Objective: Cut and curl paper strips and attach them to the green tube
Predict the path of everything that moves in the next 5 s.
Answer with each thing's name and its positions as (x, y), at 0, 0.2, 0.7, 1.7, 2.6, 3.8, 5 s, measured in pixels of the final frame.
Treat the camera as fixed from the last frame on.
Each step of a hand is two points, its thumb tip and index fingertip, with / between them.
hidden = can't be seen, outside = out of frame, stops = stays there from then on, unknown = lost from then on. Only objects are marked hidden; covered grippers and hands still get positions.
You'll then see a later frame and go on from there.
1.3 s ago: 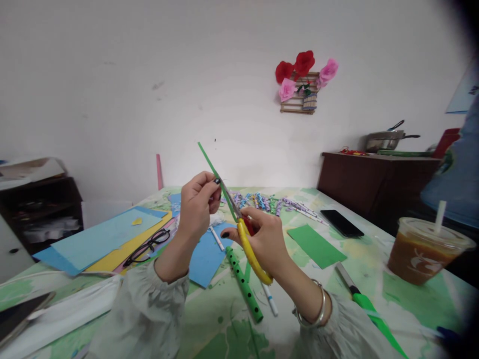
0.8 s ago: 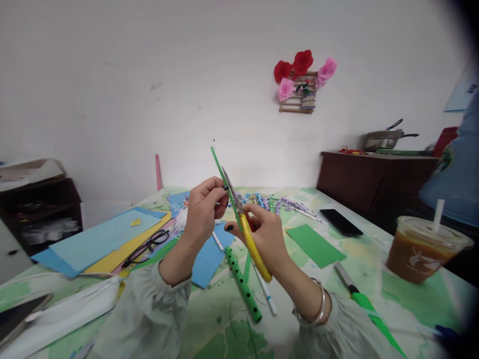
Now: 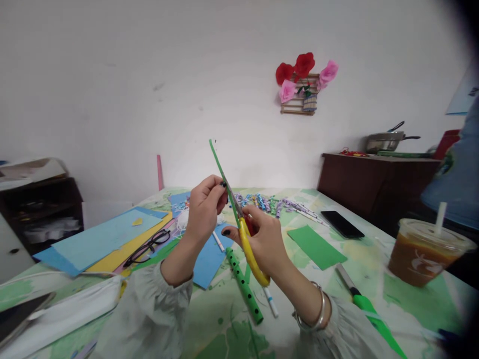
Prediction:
yellow and red handled scissors: (241, 218) (241, 219) (240, 220) (238, 222) (239, 222) (244, 216) (282, 231)
thin green paper strip: (224, 181) (225, 181) (225, 183) (220, 184) (226, 187) (233, 191) (226, 188)
right hand: (228, 229)/(244, 229) (228, 227)/(242, 230) (227, 227)/(239, 229) (224, 231)/(242, 235) (226, 232)/(239, 233) (230, 223)/(243, 225) (267, 232)/(273, 230)

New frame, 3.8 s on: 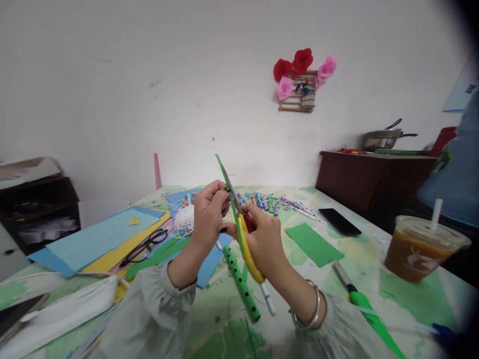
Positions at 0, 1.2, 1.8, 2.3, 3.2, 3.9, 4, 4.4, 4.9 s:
yellow and red handled scissors: (240, 214) (279, 229) (273, 234) (257, 249) (248, 268) (250, 261) stops
thin green paper strip: (229, 189) (222, 186) (251, 226) (236, 245) (228, 239) (227, 236) (229, 236) (232, 240) (232, 241)
left hand: (229, 192)/(224, 201) (219, 182)/(220, 189) (251, 229)/(250, 236) (229, 231)/(227, 234) (219, 223)/(217, 230) (223, 226)/(221, 232) (227, 228)/(224, 233) (230, 235)/(232, 238) (230, 237)/(231, 241)
right hand: (226, 222)/(239, 224) (264, 230)/(270, 227) (262, 252)/(259, 233) (250, 275)/(244, 252) (228, 291)/(246, 272) (237, 274)/(250, 258) (237, 275)/(250, 258) (236, 277)/(249, 260) (236, 278)/(248, 263)

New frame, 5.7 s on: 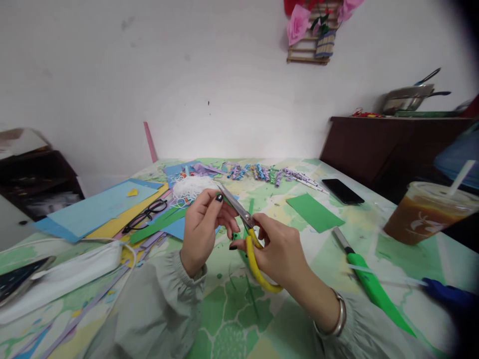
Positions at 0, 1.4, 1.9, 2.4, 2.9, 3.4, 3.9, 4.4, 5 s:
thin green paper strip: (231, 204) (235, 208) (234, 207) (234, 208) (234, 207) (239, 212) (234, 209) (235, 209) (238, 212)
right hand: (238, 237)/(250, 228) (248, 233)/(256, 219) (246, 234)/(254, 218) (246, 235)/(254, 221) (247, 235)/(255, 222) (246, 232)/(257, 223) (244, 236)/(254, 223) stops

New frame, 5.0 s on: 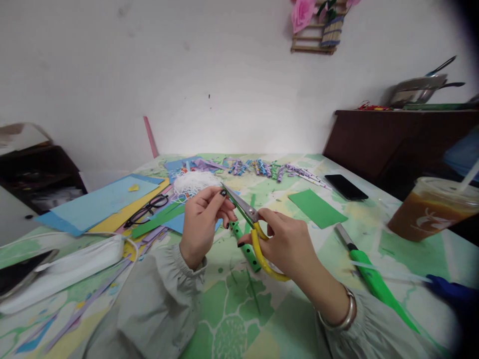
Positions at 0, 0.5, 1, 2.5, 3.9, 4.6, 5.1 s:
yellow and red handled scissors: (255, 220) (284, 210) (318, 224) stops
thin green paper strip: (239, 207) (249, 226) (236, 219) (259, 199) (270, 199) (276, 196) (279, 184)
white pen with blue band: hidden (263, 242) (265, 247) (268, 233) (274, 238) (268, 227) (268, 230)
left hand: (228, 192)/(229, 197) (226, 195)/(229, 199) (226, 196)/(227, 199) (251, 223)/(253, 224) (262, 233)/(266, 227) (257, 224)/(257, 219) (262, 226)/(260, 220)
right hand: (244, 231)/(256, 222) (287, 215)/(289, 208) (258, 237)/(260, 237) (266, 226)/(244, 213) (268, 230)/(248, 222) (268, 222)/(252, 209) (262, 222)/(252, 209)

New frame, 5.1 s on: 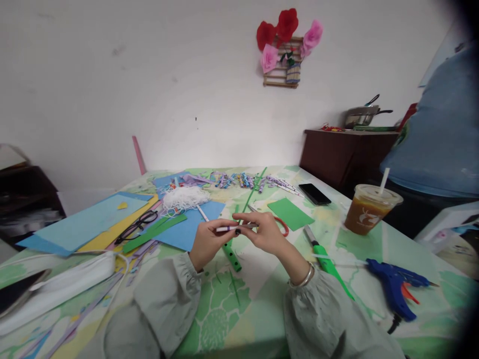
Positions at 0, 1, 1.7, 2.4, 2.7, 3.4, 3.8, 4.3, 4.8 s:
thin green paper strip: (251, 195) (243, 204) (235, 220) (232, 223) (230, 218) (230, 224) (230, 221) (238, 233) (234, 219)
white pen with blue band: (233, 228) (232, 230) (225, 222) (223, 213) (226, 212) (232, 218) stops
left hand: (239, 230)/(238, 226) (239, 232)/(237, 230) (233, 219)/(228, 220) (221, 210)/(218, 214) (220, 210)/(218, 213) (227, 215)/(225, 216) (228, 216)/(226, 217) (229, 217)/(225, 217) (232, 218)/(229, 218)
right hand: (240, 227)/(231, 217) (241, 226)/(230, 221) (240, 221)/(232, 220) (234, 225)/(228, 230) (238, 222)/(230, 226) (239, 227)/(225, 220) (234, 227)/(230, 213) (234, 225)/(233, 223) (237, 223)/(236, 219)

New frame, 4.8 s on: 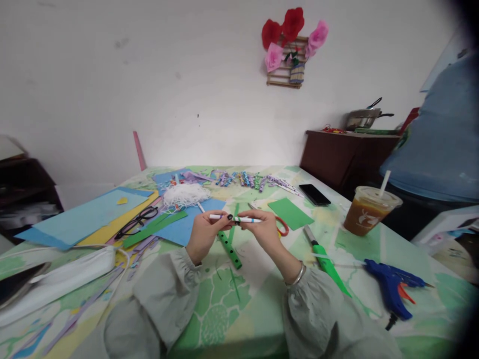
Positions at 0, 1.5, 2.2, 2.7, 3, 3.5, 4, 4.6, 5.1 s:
left hand: (235, 216)/(230, 216) (230, 222)/(233, 222) (235, 223)/(238, 217) (233, 220)/(237, 223) (232, 221)/(234, 220) (236, 224)/(236, 221) (235, 223)/(236, 223) (235, 224)/(236, 220) (233, 223)/(235, 218)
right hand: (238, 221)/(238, 216) (240, 214)/(249, 200) (251, 206)/(249, 212) (240, 219)/(245, 213) (239, 216)/(243, 224) (242, 220)/(245, 214) (246, 215)/(251, 214) (248, 215)/(253, 213) (245, 215)/(244, 214)

